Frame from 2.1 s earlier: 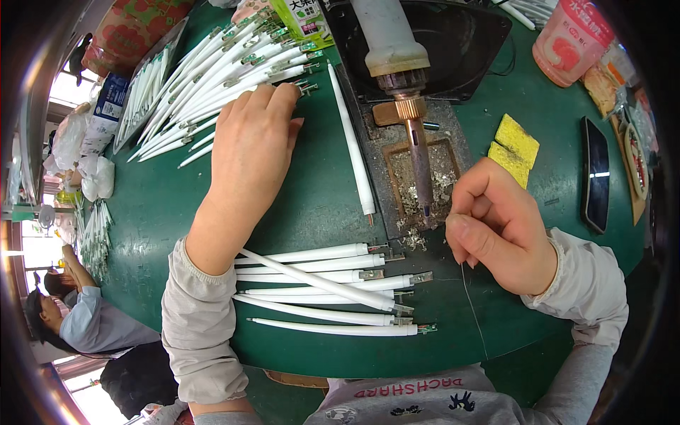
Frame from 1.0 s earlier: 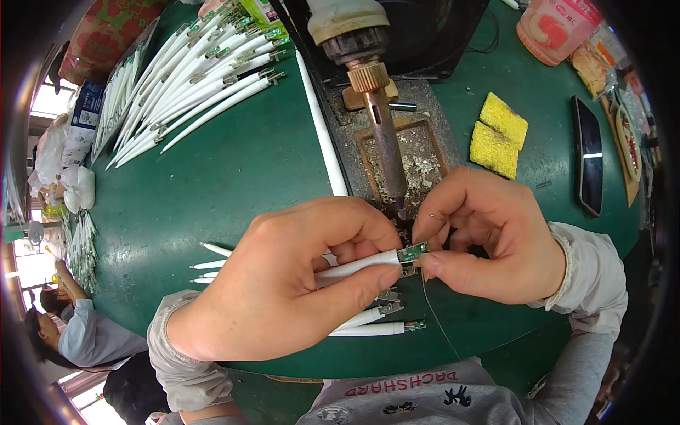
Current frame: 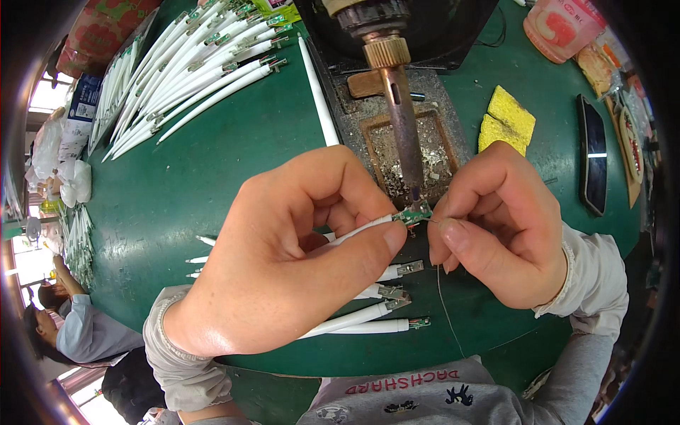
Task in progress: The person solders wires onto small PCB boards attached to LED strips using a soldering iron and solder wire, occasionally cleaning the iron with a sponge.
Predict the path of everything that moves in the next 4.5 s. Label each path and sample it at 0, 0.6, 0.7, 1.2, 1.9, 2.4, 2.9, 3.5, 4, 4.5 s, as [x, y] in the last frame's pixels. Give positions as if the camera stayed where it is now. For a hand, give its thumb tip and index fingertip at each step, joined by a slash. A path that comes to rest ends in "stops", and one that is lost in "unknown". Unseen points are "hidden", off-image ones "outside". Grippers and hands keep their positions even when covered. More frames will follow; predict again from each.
thin solder wire: [441, 295] [433, 289] [437, 289] [451, 299] [458, 298] [457, 285] [446, 285] [450, 282] [475, 289] [478, 288]
white tube with green circuit board: [351, 236] [383, 208] [379, 205] [399, 236] [362, 252] [387, 214] [393, 210] [343, 261] [347, 257] [356, 256]
left hand: [390, 245]/[373, 224] [395, 224]/[376, 201] [387, 215]/[370, 197] [403, 251]/[391, 230] [386, 263]/[383, 246] [399, 231]/[380, 218] [398, 224]/[379, 215] [384, 266]/[374, 249] [383, 263]/[377, 244] [392, 263]/[381, 244]
right hand: [455, 232]/[461, 208] [454, 223]/[458, 191] [449, 225]/[455, 194] [441, 247]/[443, 247] [435, 239]/[440, 224] [458, 225]/[472, 188] [461, 214]/[486, 183] [463, 190]/[474, 165] [462, 209]/[469, 189] [456, 201]/[466, 188]

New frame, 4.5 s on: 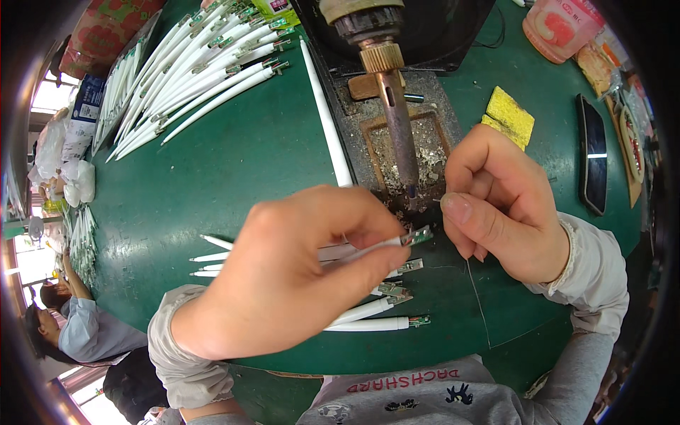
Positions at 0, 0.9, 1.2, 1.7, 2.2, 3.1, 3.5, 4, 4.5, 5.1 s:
thin solder wire: [475, 287] [458, 286] [435, 302] [436, 294] [435, 291] [434, 288] [433, 290] [446, 286] [462, 302] [465, 310]
white tube with green circuit board: [356, 255] [340, 216] stops
white tube with green circuit board: [212, 101] [324, 175] [355, 252] [381, 243] [347, 253] [333, 236] [329, 246] [330, 244] [361, 251] [370, 262]
left hand: [391, 263]/[380, 244] [322, 181]/[318, 158] [366, 252]/[367, 224] [390, 261]/[387, 241] [388, 253]/[383, 239] [386, 231]/[371, 214] [381, 242]/[370, 224] [379, 243]/[369, 225] [379, 249]/[381, 235] [382, 263]/[385, 251]
right hand: [453, 201]/[463, 189] [440, 226]/[442, 197] [439, 247]/[431, 219] [439, 255]/[435, 220] [439, 251]/[432, 214] [451, 208]/[455, 192] [447, 220]/[454, 195] [453, 235]/[461, 196] [434, 250]/[429, 209] [429, 253]/[422, 239]

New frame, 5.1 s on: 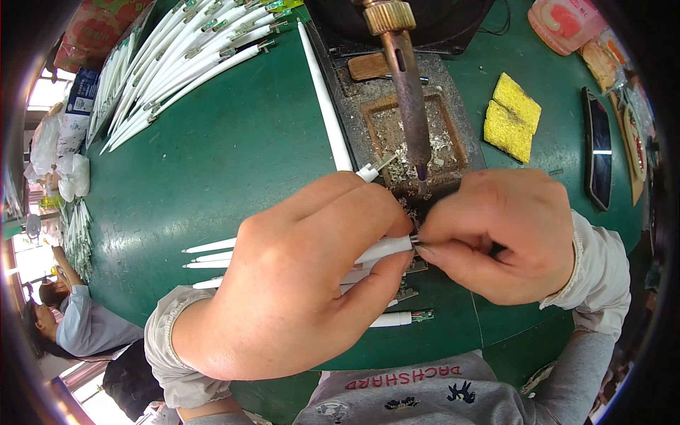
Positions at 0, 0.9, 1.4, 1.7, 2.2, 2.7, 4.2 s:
thin solder wire: [474, 304] [468, 279] [466, 278] [468, 273] [443, 279] [440, 280] [463, 307]
white tube with green circuit board: [364, 174] hidden hidden hidden hidden hidden [333, 213]
white tube with green circuit board: [374, 251] [331, 217] [333, 218] [336, 229] [340, 214] [389, 190] [330, 264]
bundle of white tubes with circuit boards: [359, 278] [359, 278] [359, 278] [359, 278] [359, 278] [359, 278] [317, 284]
left hand: [385, 253]/[388, 240] [386, 206]/[371, 192] [391, 201]/[378, 185] [377, 221]/[368, 196] [393, 202]/[375, 184] [384, 198]/[374, 187] [343, 334]/[318, 211]
right hand: [435, 243]/[429, 227] [468, 210]/[472, 171] [469, 209]/[470, 169] [490, 180]/[479, 155] [456, 201]/[456, 173] [453, 202]/[456, 173] [432, 263]/[437, 248]

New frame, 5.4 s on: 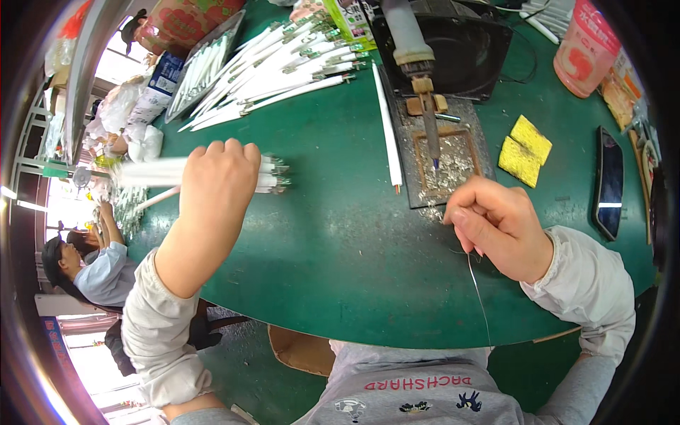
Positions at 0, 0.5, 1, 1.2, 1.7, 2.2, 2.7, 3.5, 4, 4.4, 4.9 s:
thin solder wire: [475, 282] [475, 282] [474, 280] [473, 281] [475, 286] [474, 282] [480, 264] [538, 244] [535, 243] [486, 275] [475, 284]
bundle of white tubes with circuit boards: [197, 173] [274, 253] [281, 295] [289, 300] [267, 304] [212, 328] [222, 342] [318, 303] hidden hidden hidden
left hand: [234, 170]/[239, 164] [311, 296]/[322, 249] [320, 337]/[341, 296] [326, 335]/[342, 274] [300, 304]/[306, 256] [237, 281]/[218, 279] [244, 329]/[226, 308] [311, 308]/[309, 302] [285, 307]/[284, 294] [242, 241]/[245, 215] [213, 122]/[219, 109]
right hand: [457, 217]/[457, 220] [457, 219]/[458, 223] [455, 219]/[458, 223] [455, 219]/[458, 223] [454, 219]/[457, 224] [452, 213]/[453, 218] [467, 198]/[463, 207] [529, 165]/[520, 167] [531, 171]/[524, 171] [479, 223]/[482, 217] [461, 237]/[464, 232]

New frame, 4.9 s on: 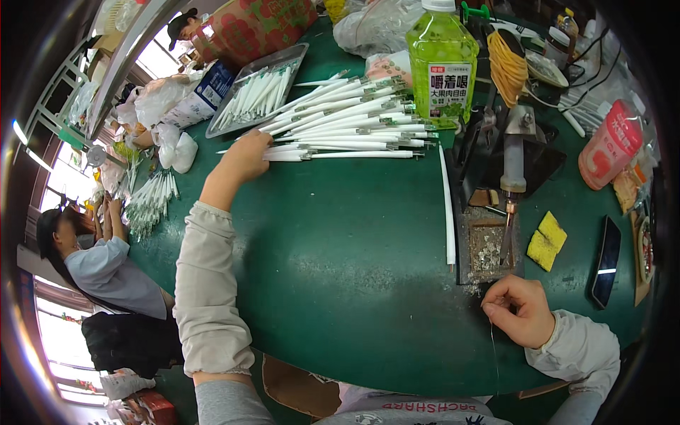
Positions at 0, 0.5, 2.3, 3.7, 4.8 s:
thin solder wire: [494, 345] [523, 324] [534, 361] hidden [505, 340]
yellow sponge: [542, 251] [542, 251] [495, 275] [551, 244] [551, 244]
white tube with green circuit board: hidden [271, 189] hidden [421, 254] [454, 304]
pair of white tubes with circuit boards: [278, 155] [271, 183] [368, 191] stops
left hand: [260, 153]/[269, 142] [251, 205]/[253, 194] unknown
right hand: [487, 308]/[490, 304] [521, 291]/[521, 285] [528, 291]/[523, 275] [530, 290]/[537, 275] [500, 309]/[503, 295]

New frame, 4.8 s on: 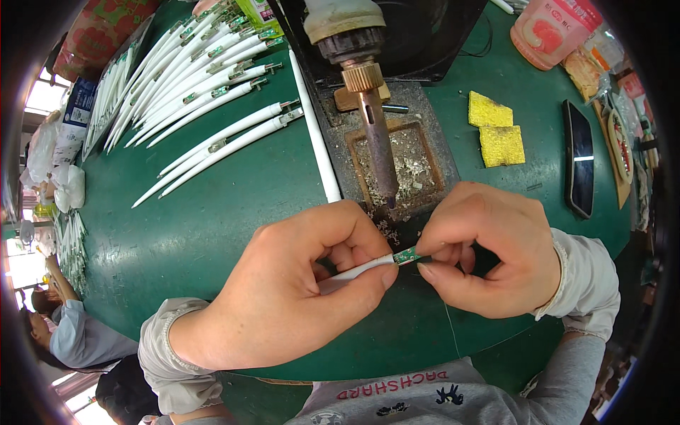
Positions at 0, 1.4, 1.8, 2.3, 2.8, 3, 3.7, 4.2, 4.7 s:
thin solder wire: [449, 319] [452, 322] [450, 329] [444, 299] [427, 295] [425, 295] [431, 283] [458, 279] [452, 324]
white tube with green circuit board: [351, 274] [351, 260] [344, 255] [363, 220] [358, 216] [338, 233] [360, 216] [338, 243] [389, 256]
left hand: [377, 280]/[374, 263] [375, 270]/[364, 251] [374, 265]/[362, 243] [374, 232]/[352, 220] [372, 226]/[353, 211] [375, 234]/[354, 215] [373, 230]/[351, 216] [374, 253]/[353, 232] [388, 271]/[377, 253]
right hand: [434, 264]/[429, 247] [436, 253]/[422, 246] [431, 272]/[410, 268] [431, 247]/[444, 223] [417, 233]/[431, 204] [418, 238]/[436, 207] [435, 234]/[437, 188] [448, 217]/[465, 192] [431, 262]/[425, 261]

